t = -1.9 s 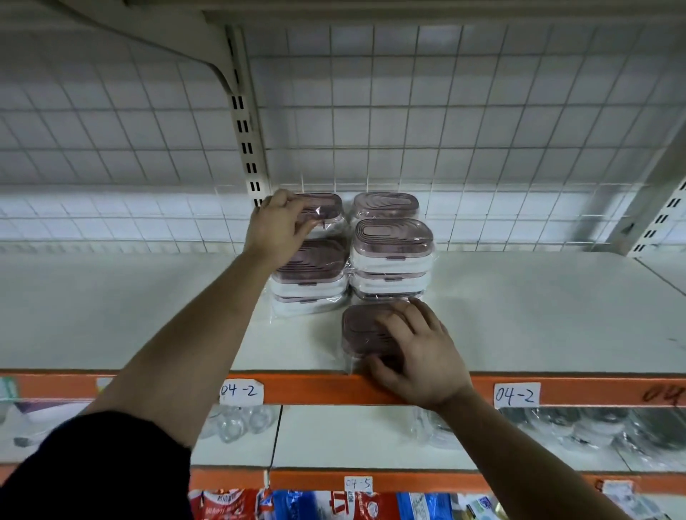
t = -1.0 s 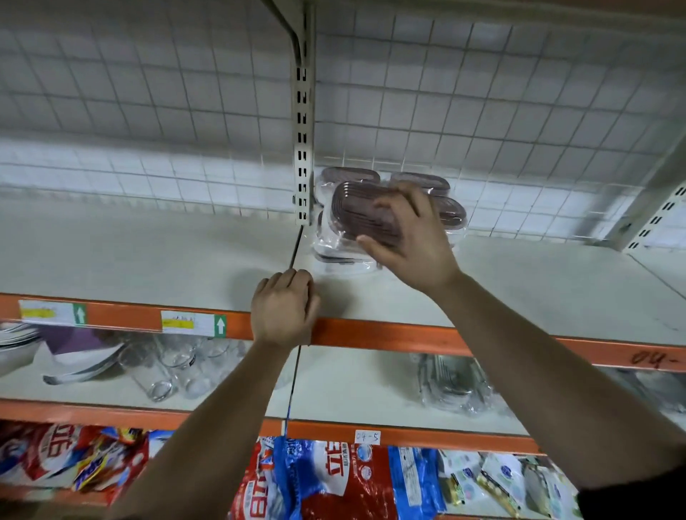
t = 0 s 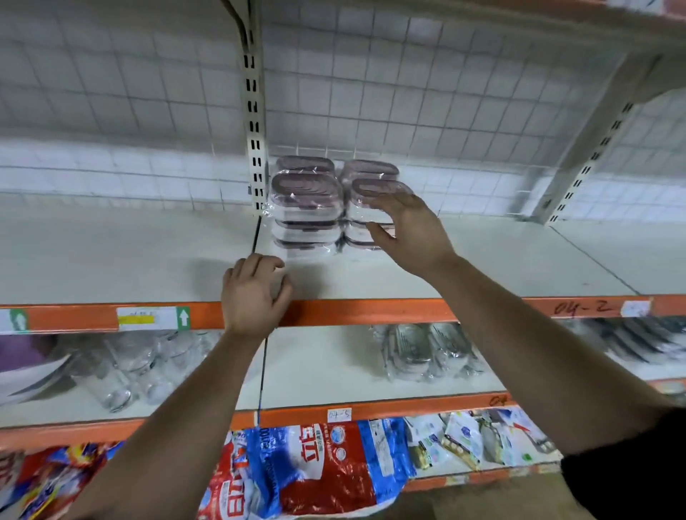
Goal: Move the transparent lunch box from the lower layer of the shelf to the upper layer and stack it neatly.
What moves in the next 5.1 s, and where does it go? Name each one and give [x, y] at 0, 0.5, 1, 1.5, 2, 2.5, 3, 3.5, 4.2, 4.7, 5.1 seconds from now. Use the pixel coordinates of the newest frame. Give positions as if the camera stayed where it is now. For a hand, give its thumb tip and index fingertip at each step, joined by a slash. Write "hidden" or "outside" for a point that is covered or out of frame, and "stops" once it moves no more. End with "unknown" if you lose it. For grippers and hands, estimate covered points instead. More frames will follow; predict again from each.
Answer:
transparent lunch box: [411, 345] [411, 345] [411, 345] [418, 340] [439, 364] [522, 383] [484, 280] [446, 235] [427, 215] stops
transparent lunch box: [450, 342] [450, 342] [450, 342] [448, 336] [481, 354] [596, 373] [544, 280] [523, 262] [519, 261] [520, 262] [490, 262]
left hand: [283, 278]/[277, 271] [438, 352]/[430, 349] [464, 385]/[448, 376] [432, 356]/[412, 341] [450, 390]/[430, 374] [532, 418]/[513, 393] [482, 292]/[466, 270] [457, 240]/[439, 226] [433, 224]/[419, 214] [454, 257]/[434, 253] [436, 265]/[427, 280]
right hand: [372, 222]/[374, 205] [512, 320]/[508, 320] [489, 366]/[485, 355] [440, 348]/[453, 336] [482, 372]/[484, 360] [611, 403]/[599, 374] [560, 286]/[544, 275] [535, 267]/[531, 257] [529, 267]/[525, 256] [533, 269]/[523, 256] [505, 271]/[489, 260]

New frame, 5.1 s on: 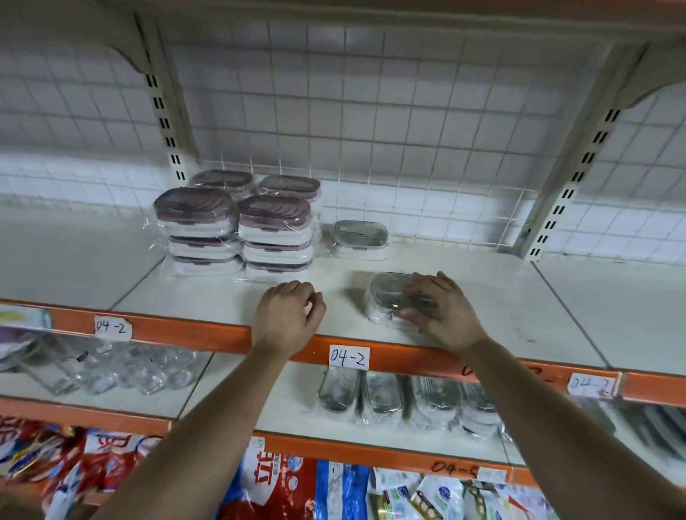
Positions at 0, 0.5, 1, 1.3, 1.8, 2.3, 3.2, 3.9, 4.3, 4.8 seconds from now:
transparent lunch box: [399, 298] [353, 267] [345, 262] [352, 265] stops
transparent lunch box: [339, 391] [339, 391] [339, 391] [339, 391] [339, 391] [340, 388] [340, 425] [357, 348] [352, 319] [369, 251]
transparent lunch box: [383, 396] [383, 396] [383, 396] [383, 396] [383, 396] [378, 392] [403, 435] [452, 352] [435, 309] [423, 289]
left hand: [315, 296]/[307, 312] [313, 296]/[306, 310] [313, 295]/[305, 311] [315, 299]/[309, 304] [337, 416]/[337, 411] [351, 416]/[345, 386] [346, 454]/[335, 428] [356, 385]/[346, 339] [367, 340]/[342, 306] [385, 263]/[358, 233]
right hand: [399, 311]/[403, 296] [351, 277]/[356, 265] [343, 269]/[350, 256] [370, 286]/[375, 279] [392, 429]/[388, 426] [371, 415]/[384, 389] [393, 458]/[411, 441] [454, 391]/[463, 357] [455, 327]/[441, 307] [421, 301]/[434, 290]

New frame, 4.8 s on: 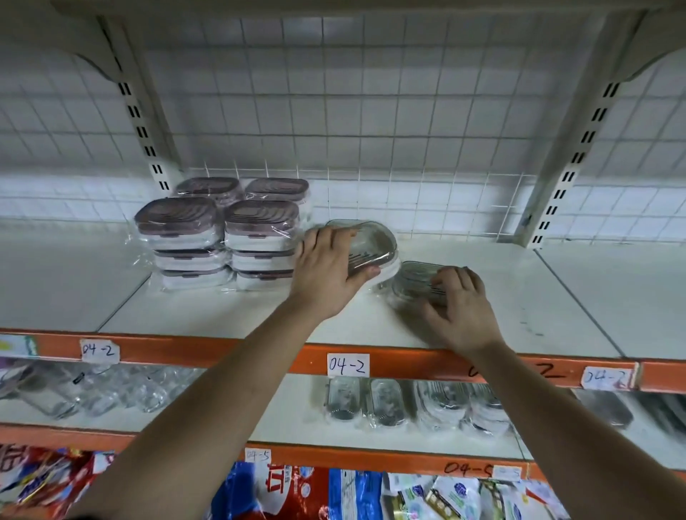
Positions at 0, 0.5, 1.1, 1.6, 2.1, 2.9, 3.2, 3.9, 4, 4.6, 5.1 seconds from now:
transparent lunch box: [362, 251] [350, 220] [348, 221] [346, 228] stops
transparent lunch box: [422, 287] [423, 284] [425, 285] [425, 288] [386, 230] [348, 201] stops
transparent lunch box: [343, 398] [343, 398] [343, 398] [343, 398] [343, 398] [343, 398] [343, 398] [343, 398] [343, 398] [345, 392] [332, 407]
left hand: [379, 264]/[350, 233] [363, 227]/[351, 204] [346, 220]/[360, 207] [336, 286]/[331, 291] [326, 293]/[320, 308] [327, 291]/[321, 307] [331, 296]/[325, 307] [369, 457]/[364, 449] [365, 473]/[359, 459] [361, 412]/[350, 385] [340, 423]/[330, 407]
right hand: [420, 300]/[434, 287] [420, 298]/[432, 280] [423, 299]/[434, 282] [421, 304]/[440, 289] [385, 241]/[402, 227] [348, 201]/[358, 191] [376, 223]/[383, 205] [436, 431]/[434, 420] [421, 448]/[419, 431] [372, 418]/[382, 392] [372, 423]/[383, 410]

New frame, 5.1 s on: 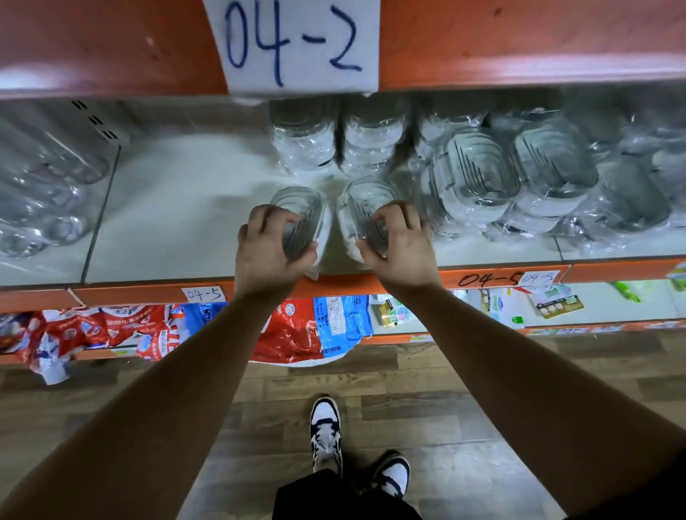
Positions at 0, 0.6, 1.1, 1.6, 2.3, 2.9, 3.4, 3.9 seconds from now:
transparent lunch box: [297, 223] [314, 367] hidden hidden hidden outside outside outside
transparent lunch box: [370, 217] [525, 341] hidden outside outside outside outside outside
left hand: [314, 245]/[296, 224] [340, 418]/[300, 335] unknown
right hand: [363, 240]/[378, 221] [499, 387]/[522, 314] unknown

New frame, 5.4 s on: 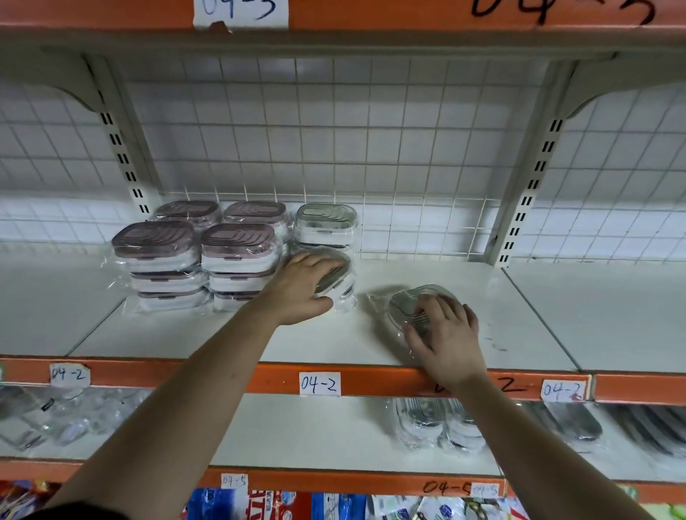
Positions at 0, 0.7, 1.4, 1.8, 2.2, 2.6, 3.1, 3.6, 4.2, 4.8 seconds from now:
transparent lunch box: [320, 272] [328, 271] [342, 272] [323, 268] [321, 277] stops
transparent lunch box: [420, 315] [420, 313] [419, 313] [418, 313] [424, 311] [436, 308] [339, 252] [316, 247] [323, 247] [323, 247]
left hand: [332, 299]/[342, 261] [329, 287]/[354, 262] [353, 299]/[356, 254] [326, 287]/[339, 248] [320, 303]/[322, 277] [297, 319]/[293, 317] [302, 320]/[298, 310] [300, 319]/[296, 311] [325, 376]/[320, 371] [359, 481]/[355, 472]
right hand: [408, 326]/[417, 313] [408, 326]/[416, 314] [407, 325]/[418, 313] [409, 327]/[412, 308] [435, 329]/[421, 311] [403, 311]/[444, 294] [345, 277]/[342, 240] [336, 249]/[323, 232] [414, 370]/[409, 361] [411, 460]/[417, 424]

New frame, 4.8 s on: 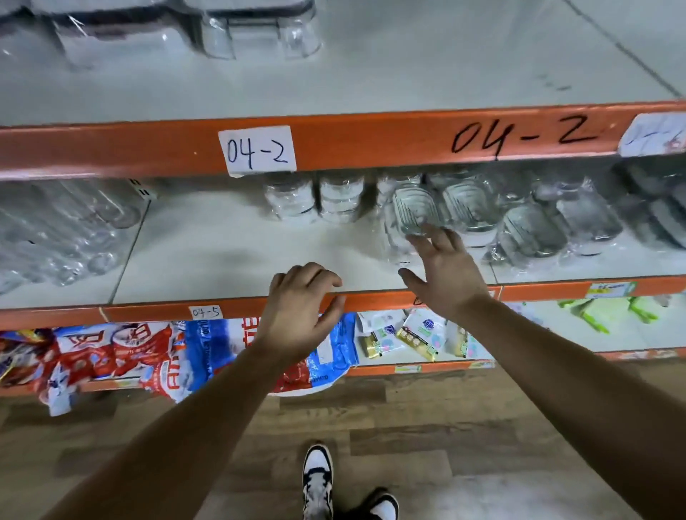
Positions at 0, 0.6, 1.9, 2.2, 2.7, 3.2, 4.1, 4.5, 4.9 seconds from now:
transparent lunch box: [287, 184] [290, 171] [293, 265] [304, 75] outside outside outside stops
transparent lunch box: [415, 213] [404, 213] [578, 238] outside outside outside outside outside outside
left hand: [340, 293]/[335, 287] [304, 196]/[284, 175] [324, 333]/[296, 280] [322, 181]/[304, 135] [413, 58]/[401, 38] outside [402, 48]/[379, 57] [389, 45]/[369, 76] [399, 52]/[376, 73]
right hand: [402, 271]/[410, 235] [392, 229]/[407, 221] [507, 307]/[536, 226] [554, 91]/[558, 54] [548, 8]/[554, 16] [537, 19]/[555, 13] [532, 38]/outside outside outside

